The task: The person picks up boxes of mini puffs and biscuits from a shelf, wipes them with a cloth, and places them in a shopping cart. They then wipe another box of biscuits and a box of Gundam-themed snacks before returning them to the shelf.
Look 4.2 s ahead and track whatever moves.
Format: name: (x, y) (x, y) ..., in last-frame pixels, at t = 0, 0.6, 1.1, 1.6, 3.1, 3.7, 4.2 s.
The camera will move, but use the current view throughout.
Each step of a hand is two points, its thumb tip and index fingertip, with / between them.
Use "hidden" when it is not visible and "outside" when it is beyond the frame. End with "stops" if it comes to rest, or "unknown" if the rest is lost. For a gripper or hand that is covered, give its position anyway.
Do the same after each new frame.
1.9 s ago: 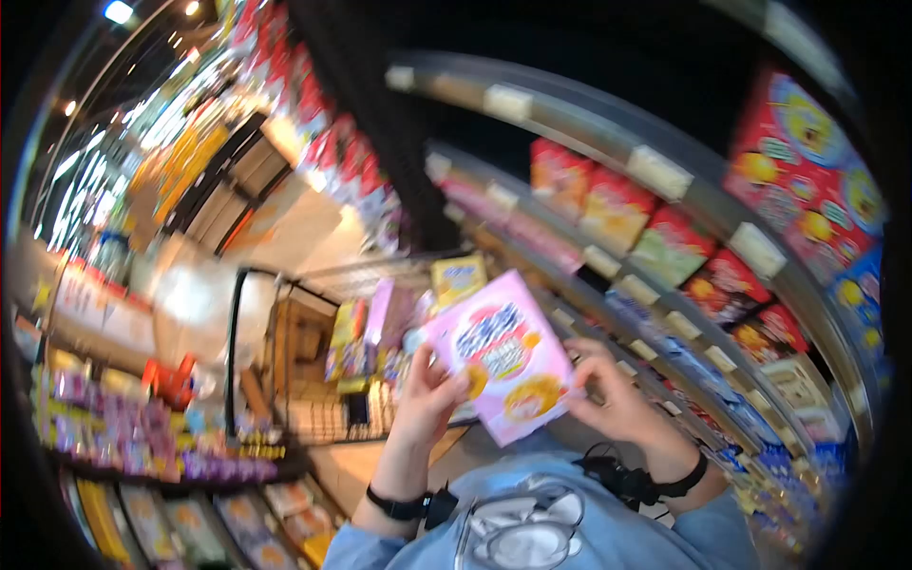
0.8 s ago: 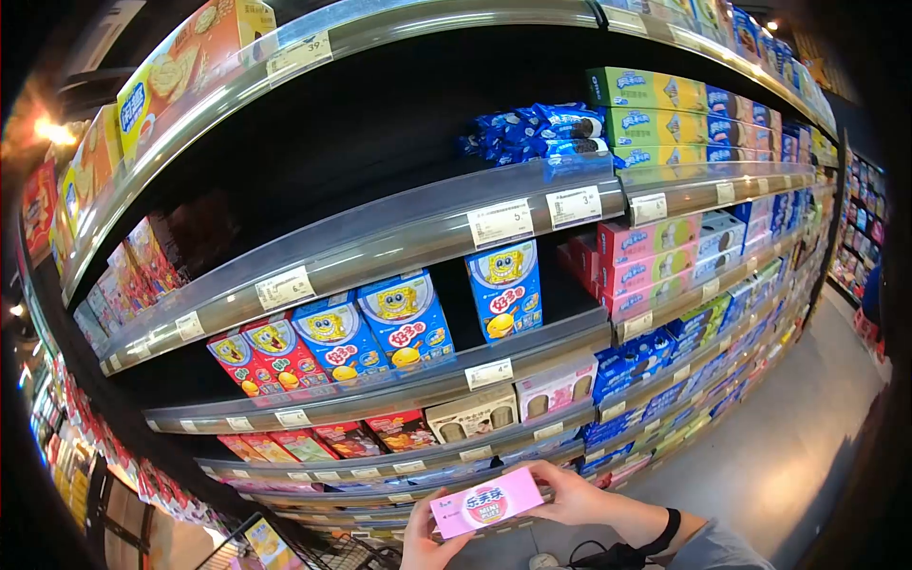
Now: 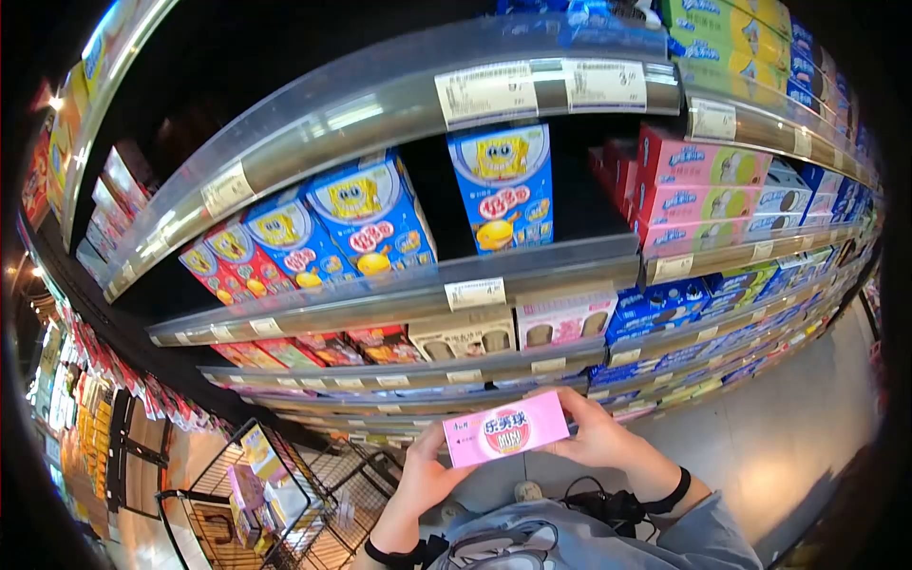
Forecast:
pink Mini Puff box: (506, 429) (493, 439) (475, 451) (467, 463) (320, 407) (154, 146) (204, 61)
left hand: (482, 461)/(466, 424) (475, 475)/(460, 440) (465, 485)/(447, 448) (463, 498)/(443, 458) (316, 440)/(308, 409) (155, 191)/(130, 144) (190, 134)/(193, 111)
right hand: (535, 451)/(536, 398) (526, 462)/(526, 405) (514, 469)/(510, 414) (501, 487)/(498, 430) (360, 437)/(363, 383) (208, 138)/(178, 69) (248, 85)/(269, 22)

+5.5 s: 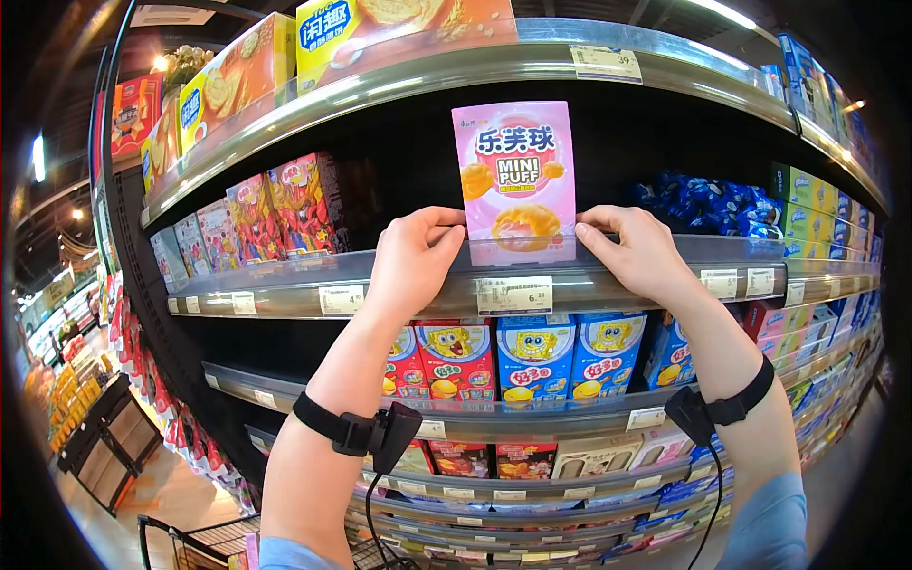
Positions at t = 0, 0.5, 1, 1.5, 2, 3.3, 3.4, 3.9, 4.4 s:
pink Mini Puff box: (516, 182) (526, 198) stops
pink Mini Puff box: (262, 555) (262, 555) (262, 555) (262, 555) (261, 551) (362, 507) (365, 504) (370, 516) (391, 475)
left hand: (460, 229)/(460, 223) (421, 356)/(425, 347) outside outside (267, 564)/(256, 566) (314, 528)/(323, 507) (315, 524)/(322, 502) (349, 520)/(330, 466) (373, 518)/(352, 473)
right hand: (583, 229)/(582, 225) (607, 367)/(598, 351) (390, 569)/outside outside (349, 556)/(347, 555) (396, 508)/(375, 504) (404, 510)/(380, 503) (398, 541)/(394, 493) (411, 503)/(417, 456)

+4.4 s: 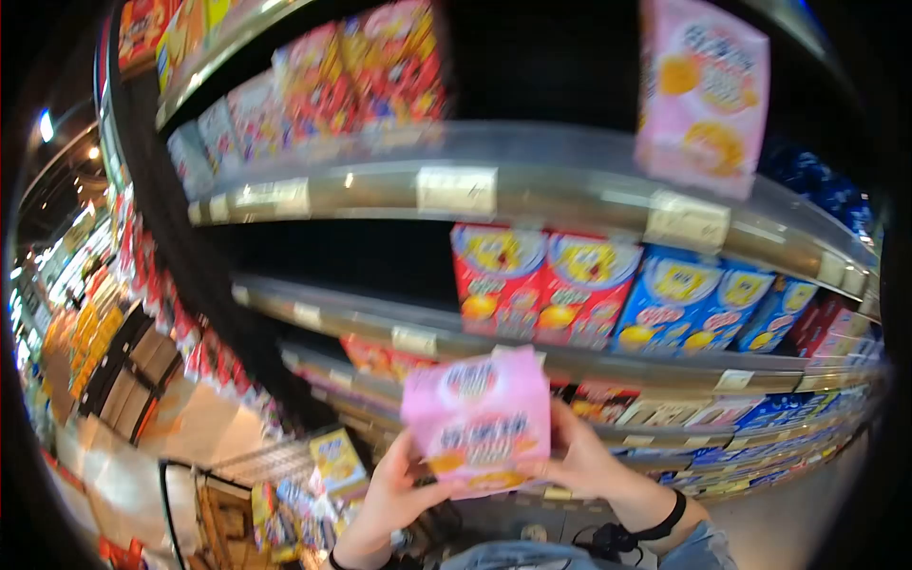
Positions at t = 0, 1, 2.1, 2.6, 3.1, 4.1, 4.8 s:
pink Mini Puff box: (479, 423) (736, 67) (696, 87) (686, 92) (682, 93) (700, 93) (695, 93)
left hand: (463, 483)/(436, 424) (738, 112)/(680, 36) (681, 87)/(630, 43) (683, 101)/(653, 88) (659, 4)/(637, 49) (706, 69)/(680, 74) (692, 72)/(661, 76)
right hand: (519, 467)/(522, 403) (803, 143)/(776, 98) (751, 103)/(742, 86) (736, 116)/(721, 112) (729, 94)/(726, 89) (739, 95)/(716, 87) (737, 96)/(719, 86)

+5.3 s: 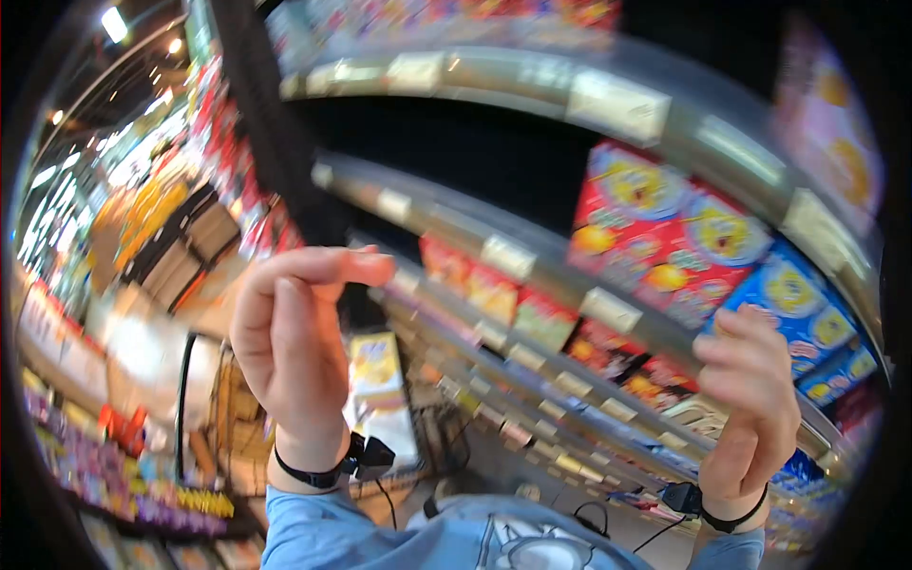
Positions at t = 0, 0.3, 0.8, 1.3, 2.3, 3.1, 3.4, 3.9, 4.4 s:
yellow Mini Puff box: (375, 363) (375, 363) (375, 363) (373, 366) (340, 390) (295, 431) (281, 466) (301, 449) (325, 433)
white cloth: (388, 435) (388, 435) (388, 435) (388, 435) (388, 435) (371, 437) (381, 428) (295, 418) (310, 390)
left hand: (277, 287)/(336, 260) (248, 410)/(254, 401) (327, 442)/(326, 437) (362, 385)/(364, 393) (313, 422)/(316, 409) (288, 450)/(290, 450) (281, 485)/(272, 479) (290, 464)/(274, 437) (312, 447)/(302, 423)
right hand: (729, 413)/(721, 360) (461, 370)/(458, 382) (388, 397)/(378, 378) (396, 403)/(385, 382) (341, 390)/(353, 359) (374, 445)/(372, 423) (386, 439)/(383, 426) (306, 444)/(281, 409) (320, 432)/(295, 397)

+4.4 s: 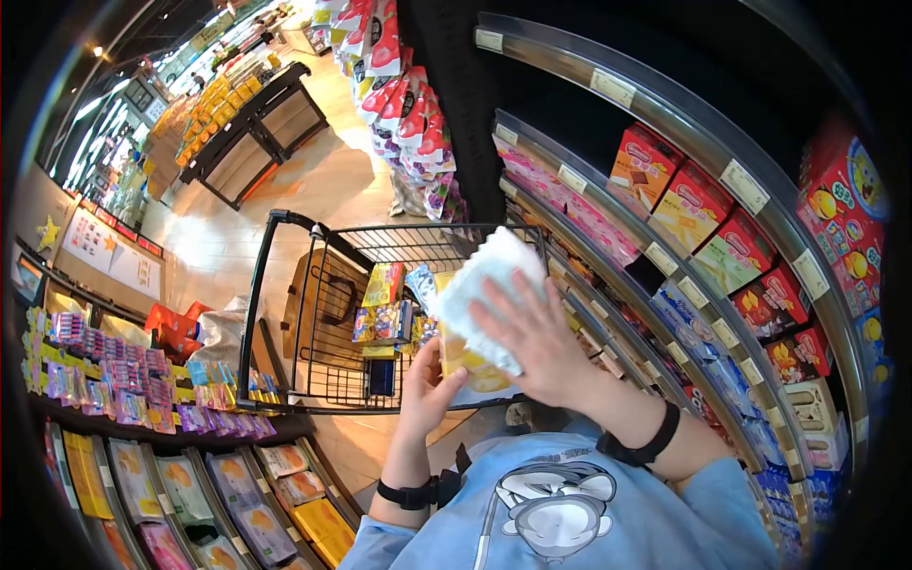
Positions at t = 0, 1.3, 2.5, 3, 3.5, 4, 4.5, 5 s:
yellow Mini Puff box: (473, 349) (450, 315) (432, 314) (450, 283) (768, 308) hidden hidden hidden
white cloth: (492, 295) (494, 298) (544, 287) (518, 361) stops
left hand: (465, 370)/(450, 336) (411, 336)/(447, 330) (416, 352)/(362, 311) (422, 317)/(430, 300) (689, 352)/(682, 280) unknown
right hand: (499, 355)/(478, 304) (507, 354)/(481, 306) (538, 298)/(541, 271) (533, 335)/(532, 300) (770, 382)/(788, 316) unknown

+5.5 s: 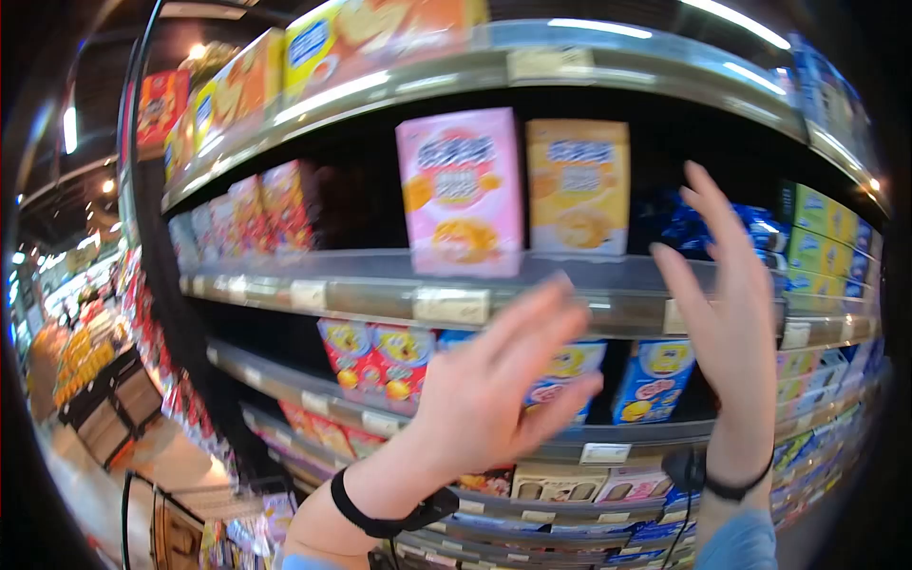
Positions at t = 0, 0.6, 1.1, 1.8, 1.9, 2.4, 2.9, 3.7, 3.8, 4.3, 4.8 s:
white cloth: (283, 560) (283, 560) (278, 560) (293, 522) (300, 517) (209, 508) (235, 470) (206, 502) (212, 505) (215, 508) (266, 482)
pink Mini Puff box: (280, 513) (280, 513) (280, 513) (276, 511) (272, 517) (230, 485) (215, 502) (221, 492) (225, 495) (227, 499) (208, 498)
left hand: (578, 373)/(563, 315) (270, 564)/(270, 563) (250, 547)/(249, 546) (277, 525)/(274, 527) (269, 525)/(272, 529) (216, 518)/(210, 503) (214, 527)/(197, 503) (196, 505)/(210, 504) (200, 503)/(215, 506) (208, 508)/(223, 506) (191, 508)/(208, 506)
right hand: (671, 255)/(702, 175) (296, 515)/(291, 510) outside/(285, 560) (294, 524)/(300, 512) (298, 513)/(306, 505) (215, 524)/(203, 514) (233, 489)/(234, 478) (224, 532)/(198, 508) (225, 533)/(200, 512) (225, 535)/(207, 524) (278, 492)/(264, 465)

